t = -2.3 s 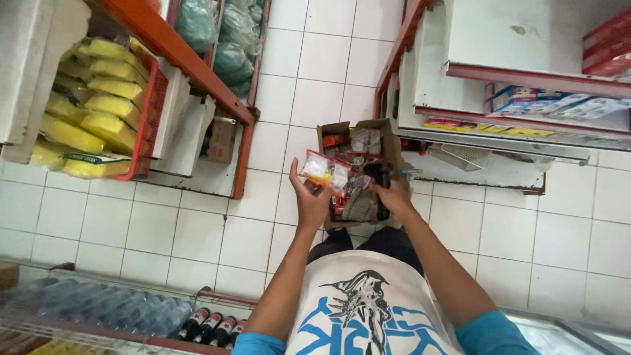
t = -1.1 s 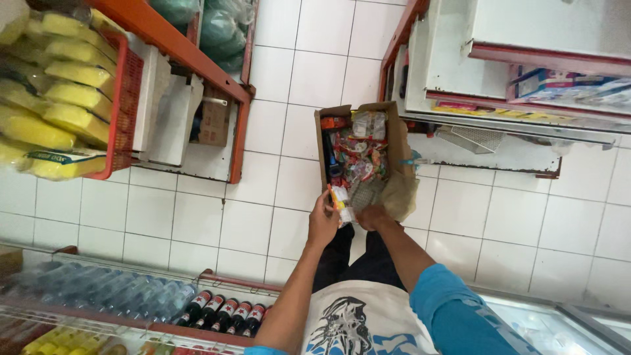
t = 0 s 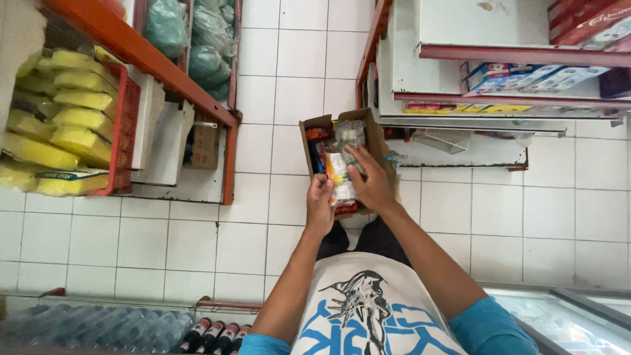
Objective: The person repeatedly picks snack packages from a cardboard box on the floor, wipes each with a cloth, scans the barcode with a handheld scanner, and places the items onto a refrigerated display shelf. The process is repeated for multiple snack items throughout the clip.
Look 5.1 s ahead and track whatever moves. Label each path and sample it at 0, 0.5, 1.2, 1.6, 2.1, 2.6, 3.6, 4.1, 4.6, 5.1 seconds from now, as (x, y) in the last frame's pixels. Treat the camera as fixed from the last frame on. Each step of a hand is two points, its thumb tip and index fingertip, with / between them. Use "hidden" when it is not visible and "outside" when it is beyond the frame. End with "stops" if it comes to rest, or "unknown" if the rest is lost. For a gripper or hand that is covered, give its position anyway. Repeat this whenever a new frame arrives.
small red-and-white jelly packet: (339, 177) (354, 161) (525, 72) outside outside outside outside outside hidden hidden
green checked cloth: (352, 143) (387, 137) (570, 153) outside outside outside outside outside (392, 176) (374, 185)
left hand: (329, 178)/(330, 179) (346, 182)/(342, 179) (526, 111)/(536, 110) outside outside outside outside (603, 88)/(602, 78) (360, 169)/(368, 164) (351, 183)/(348, 177)
right hand: (347, 170)/(346, 151) (399, 157)/(398, 143) (578, 104)/(591, 78) outside outside outside outside outside (422, 166)/(416, 154) (378, 183)/(383, 170)

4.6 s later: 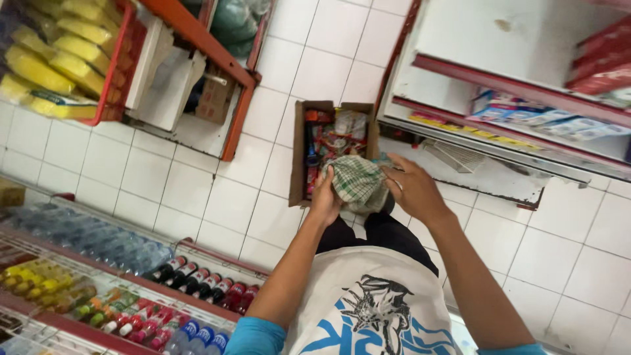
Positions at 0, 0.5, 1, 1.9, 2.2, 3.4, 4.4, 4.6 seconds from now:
small red-and-white jelly packet: hidden hidden hidden (322, 155) (322, 163) (312, 163) (297, 173) (296, 163)
green checked cloth: (358, 182) (353, 186) (347, 181) (367, 170) (346, 146) (326, 142) (383, 146) (383, 146)
left hand: (330, 167)/(341, 163) (336, 175)/(335, 169) (331, 176)/(338, 158) (316, 160)/(317, 151) (317, 162)/(332, 159) (305, 145)/(322, 140) (292, 173)/(290, 171) (292, 164)/(289, 162)
right hand: (384, 182)/(382, 168) (353, 184)/(363, 172) (348, 183)/(358, 175) (379, 169)/(386, 167) (330, 192)/(336, 183) (326, 197)/(323, 178) (339, 171)/(341, 165) (319, 170)/(326, 157)

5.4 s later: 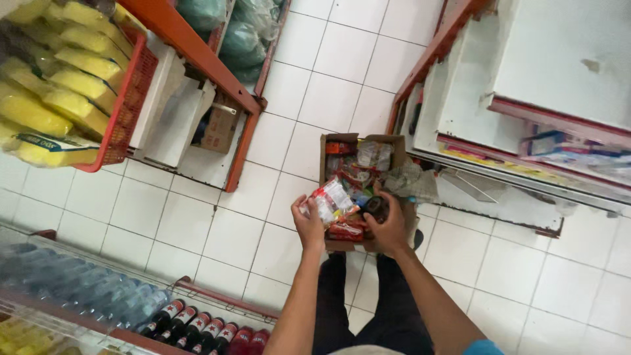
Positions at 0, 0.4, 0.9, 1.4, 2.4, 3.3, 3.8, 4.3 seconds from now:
small red-and-white jelly packet: (330, 202) (368, 205) (386, 201) (387, 205) (561, 236) outside hidden hidden
black handheld barcode scanner: (374, 207) (417, 251) (463, 303) (484, 350) outside hidden hidden hidden
left hand: (309, 198)/(305, 194) (340, 194)/(333, 174) (374, 206)/(376, 196) (388, 233)/(377, 195) (500, 276)/(528, 241) outside outside outside
right hand: (366, 213)/(381, 193) (430, 227)/(415, 215) (443, 265)/(437, 240) (423, 282)/(458, 248) (486, 266)/(520, 251) outside outside outside

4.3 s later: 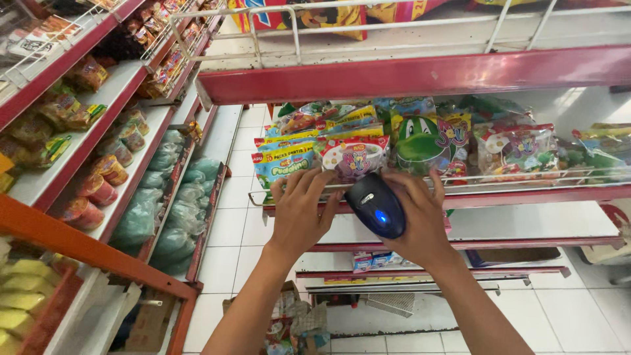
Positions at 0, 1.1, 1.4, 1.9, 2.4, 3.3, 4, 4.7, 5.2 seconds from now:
large red-and-white jelly packet: hidden hidden hidden hidden (268, 332) (246, 349) outside outside (207, 354)
black handheld barcode scanner: (376, 205) (323, 291) (302, 345) outside (291, 345) (277, 337) outside (270, 348) (255, 351)
left hand: (338, 195)/(334, 175) (287, 316)/(287, 310) outside outside (274, 327)/(281, 332) outside outside outside outside/(205, 353)
right hand: (376, 229)/(381, 183) (310, 308)/(310, 298) outside/(293, 354) outside (279, 353)/(283, 352) outside/(271, 350) outside outside outside

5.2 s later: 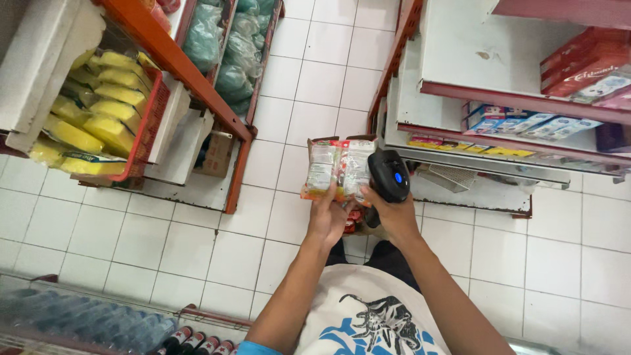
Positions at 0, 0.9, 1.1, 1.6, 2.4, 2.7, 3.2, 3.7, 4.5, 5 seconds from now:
large red-and-white jelly packet: (340, 170) (323, 152) (325, 150) (322, 152) (339, 159) (349, 182) (354, 177) (350, 165) (356, 166) (326, 181)
black handheld barcode scanner: (388, 176) (378, 191) (368, 197) (368, 198) (393, 178) (381, 173) (390, 173) (366, 200) (368, 198) (366, 188)
left hand: (331, 181)/(336, 169) (326, 163)/(323, 155) (328, 161)/(323, 152) (327, 162)/(322, 152) (340, 170)/(325, 153) (357, 179)/(354, 163) (338, 174)/(343, 163) (328, 169)/(341, 160) (329, 167)/(346, 161) (310, 182)/(318, 175)
right hand: (365, 191)/(373, 182) (362, 203)/(364, 202) (352, 210)/(355, 209) (352, 210)/(356, 207) (373, 189)/(380, 185) (362, 181)/(382, 159) (368, 182)/(377, 176) (351, 219)/(353, 212) (356, 216)/(357, 207) (357, 200)/(360, 198)

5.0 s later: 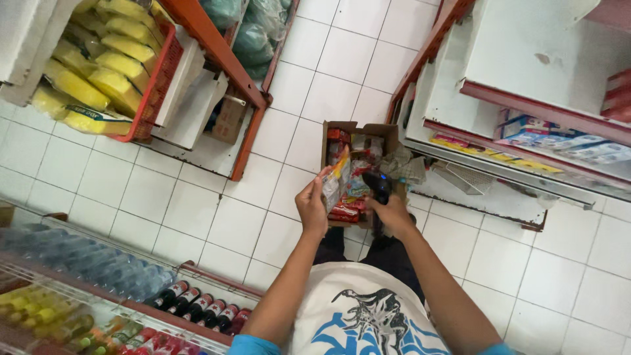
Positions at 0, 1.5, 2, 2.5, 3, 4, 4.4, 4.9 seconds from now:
large red-and-white jelly packet: (336, 177) (365, 173) (387, 182) (392, 203) (363, 197) outside outside outside
green checked cloth: (403, 166) (373, 199) (415, 195) (453, 200) (395, 227) outside outside outside
black handheld barcode scanner: (378, 186) (345, 161) (345, 161) (345, 161) hidden hidden hidden hidden
left hand: (319, 177)/(329, 169) (337, 181)/(350, 172) (360, 182)/(382, 177) (354, 175)/(370, 189) (360, 134)/(368, 163) outside outside outside
right hand: (366, 198)/(370, 196) (356, 219)/(363, 197) (397, 201)/(410, 175) (459, 197)/(471, 177) (383, 237)/(390, 201) outside outside outside

